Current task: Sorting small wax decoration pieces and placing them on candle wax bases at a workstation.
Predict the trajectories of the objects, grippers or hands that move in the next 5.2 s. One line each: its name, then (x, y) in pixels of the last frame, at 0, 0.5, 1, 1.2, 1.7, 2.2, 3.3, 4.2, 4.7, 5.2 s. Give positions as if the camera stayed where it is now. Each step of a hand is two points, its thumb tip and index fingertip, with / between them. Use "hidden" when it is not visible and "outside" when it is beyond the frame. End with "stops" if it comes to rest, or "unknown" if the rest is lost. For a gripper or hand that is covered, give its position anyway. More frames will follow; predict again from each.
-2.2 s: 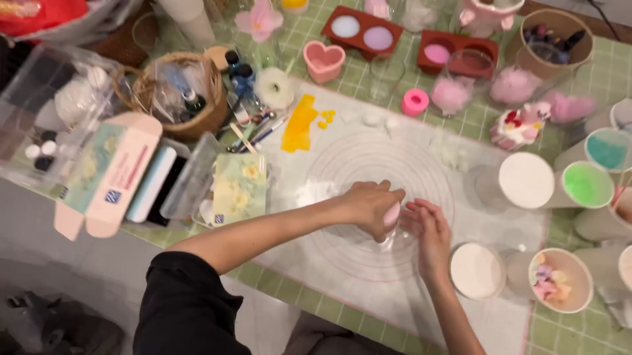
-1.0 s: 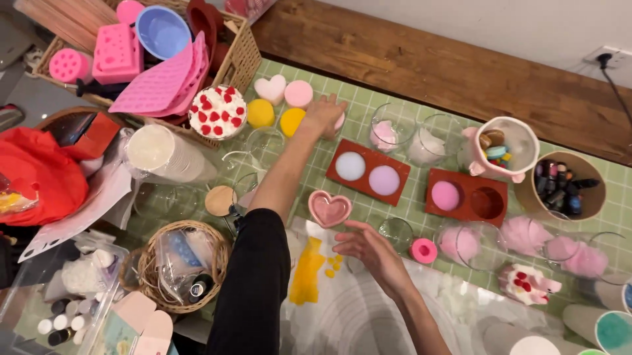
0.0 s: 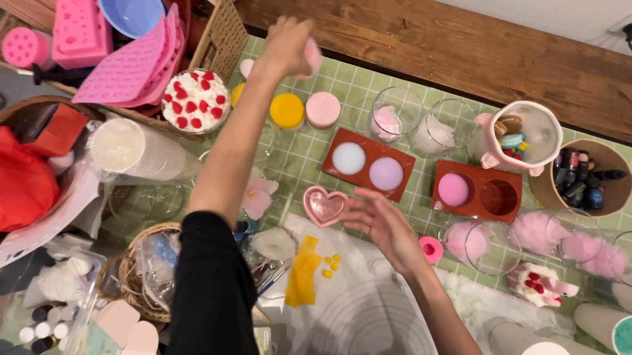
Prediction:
pink round wax base: (311, 55) (378, 200) (380, 188) (383, 186) (400, 183) (417, 253) (418, 317) outside stops
yellow round wax base: (239, 97) (239, 97) (235, 96) (234, 96) (336, 18) (372, 288) outside outside stops
left hand: (305, 69)/(310, 33) (323, 72)/(323, 49) (254, 92)/(226, 52) (258, 88)/(231, 47) (330, 9)/outside (300, 115)/(370, 125) (373, 309)/(357, 252) (372, 309)/(375, 253) outside outside
right hand: (380, 198)/(353, 191) (403, 174)/(371, 158) (403, 164)/(370, 149) (405, 163)/(371, 147) (429, 173)/(383, 149) (437, 218)/(397, 205) (436, 264)/(409, 255) (526, 345)/outside outside outside

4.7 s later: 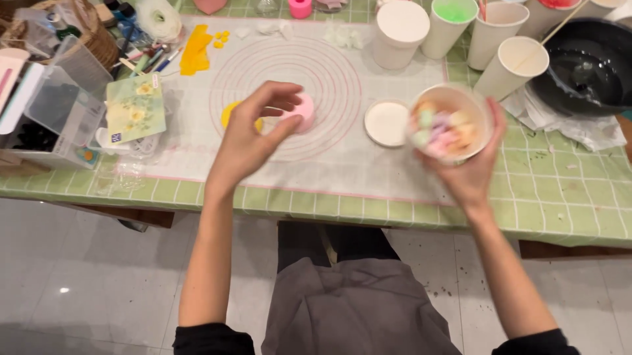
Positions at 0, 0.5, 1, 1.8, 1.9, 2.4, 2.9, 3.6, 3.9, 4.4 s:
wide white paper cup: (450, 124) (397, 169) (402, 168) (414, 160) (418, 155) (449, 104) (445, 104) (444, 94) (441, 86) (455, 84)
bunch of pastel wax decorations: (443, 130) (399, 174) (404, 172) (410, 161) (415, 156) (444, 107) (415, 118) (411, 122) stops
left hand: (302, 121)/(298, 89) (388, 169)/(398, 147) (406, 163)/(403, 157) (402, 147)/(400, 128) (396, 143)/(393, 116) (392, 100)/(400, 72) (395, 93)/(403, 79) (384, 86)/(395, 78) (398, 84)/(410, 79) (401, 89)/(408, 89)
right hand: (412, 154)/(489, 101) (370, 187)/(439, 140) (372, 186)/(445, 142) (384, 177)/(454, 136) (391, 173)/(463, 134) (457, 131)/(465, 70) (458, 126)/(437, 74) (464, 110)/(433, 82) (454, 99)/(427, 81) (464, 106)/(457, 65)

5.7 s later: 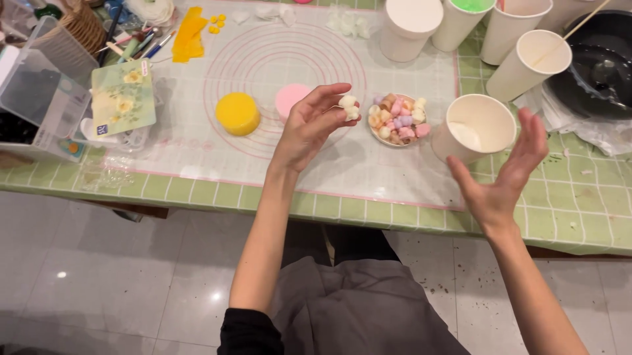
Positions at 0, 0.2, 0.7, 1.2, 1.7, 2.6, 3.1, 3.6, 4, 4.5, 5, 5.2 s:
white paper lid: (397, 122) (397, 122) (382, 120) stops
bunch of pastel wax decorations: (398, 119) (398, 119) (389, 115) (388, 120) stops
small cream wax figure: (349, 107) (335, 113) (322, 121) (355, 137) stops
small lavender wax bear: hidden hidden hidden hidden hidden (383, 100) (399, 111) (405, 110) (404, 110) (409, 107) (412, 107) (422, 102)
left hand: (343, 115)/(349, 88) (335, 120)/(340, 90) (330, 127)/(334, 106) (360, 144)/(362, 131) (366, 109)/(370, 94) (374, 96)/(381, 67) (392, 100)/(398, 73) (392, 101)/(399, 75) (392, 103)/(398, 75) (368, 123)/(369, 107) (377, 128)/(378, 114) (375, 123)/(378, 109)
right hand: (447, 156)/(535, 117) (396, 163)/(451, 102) (369, 143)/(431, 68) (377, 144)/(433, 70) (380, 146)/(425, 76) (397, 119)/(397, 101) (393, 125)/(403, 96) (400, 123)/(411, 97) (399, 123)/(408, 97) (401, 115)/(409, 98) (404, 115)/(412, 97) (414, 109)/(421, 92)

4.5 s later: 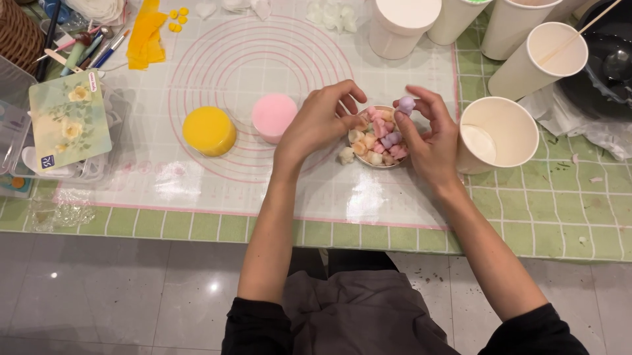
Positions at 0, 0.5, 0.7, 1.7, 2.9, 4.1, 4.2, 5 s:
small lavender wax bear: (406, 105) (410, 103) (420, 97) (400, 111) (410, 113) (423, 102) (422, 101) (414, 99)
left hand: (360, 123)/(361, 104) (371, 127)/(371, 110) (368, 122)/(371, 105) (378, 91)/(379, 74) (391, 100)/(392, 90) (383, 117)/(391, 106) (386, 114)/(394, 105) (371, 94)/(378, 73)
right hand: (398, 113)/(406, 93) (400, 112)/(409, 91) (411, 106)/(418, 86) (387, 121)/(401, 100) (393, 119)/(406, 90) (415, 101)/(411, 88) (414, 101)/(410, 88) (408, 113)/(411, 82)

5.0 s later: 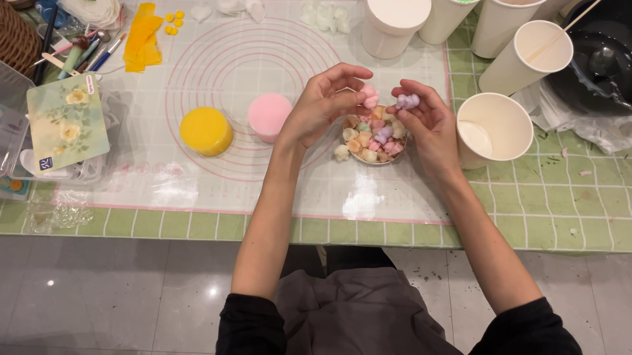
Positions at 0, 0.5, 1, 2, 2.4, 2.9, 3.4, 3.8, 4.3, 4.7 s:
small lavender wax bear: (407, 101) (403, 104) (412, 93) (417, 95) (419, 96) (420, 97) (420, 95) stops
small pink wax bear: (369, 96) (364, 98) (363, 114) hidden hidden hidden hidden hidden hidden hidden
small cream and pink wax figure: hidden hidden hidden hidden hidden hidden (384, 106) (366, 92) (362, 94) (346, 91)
left hand: (364, 95)/(370, 75) (360, 105)/(367, 91) (366, 120)/(365, 114) (373, 128)/(373, 117) (373, 97)/(372, 93) (379, 129)/(376, 116) (389, 114)/(397, 94) (354, 99)/(363, 88) (356, 105)/(357, 96) (344, 101)/(349, 85)
right hand: (401, 114)/(403, 84) (397, 114)/(401, 95) (410, 100)/(407, 83) (414, 99)/(412, 85) (416, 99)/(413, 86) (416, 100)/(414, 86) (417, 98)/(415, 85) stops

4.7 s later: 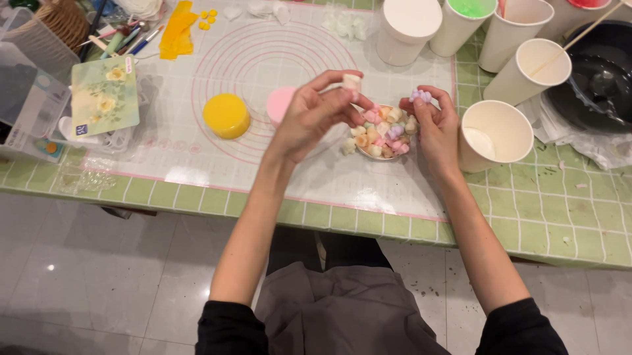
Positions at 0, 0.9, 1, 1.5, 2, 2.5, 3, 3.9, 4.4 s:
small lavender wax bear: (421, 96) (418, 93) (418, 93) (421, 94) (426, 95) (386, 119) (382, 125) stops
small cream and pink wax figure: (352, 86) (281, 79) (282, 78) (282, 83) (282, 83) (281, 83) (372, 114) (401, 125) (403, 125)
left hand: (349, 95)/(355, 82) (289, 87)/(279, 81) (289, 88)/(280, 80) (274, 77)/(267, 67) (319, 80)/(322, 69) (285, 86)/(279, 65) (371, 121)/(366, 91) (399, 132)/(396, 102) (401, 132)/(399, 101)
right hand: (418, 100)/(418, 88) (417, 97)/(418, 85) (417, 97)/(418, 86) (419, 97)/(419, 87) (426, 97)/(421, 92) (385, 123)/(388, 114) (399, 120)/(403, 90) (410, 129)/(393, 102) (410, 132)/(394, 103)

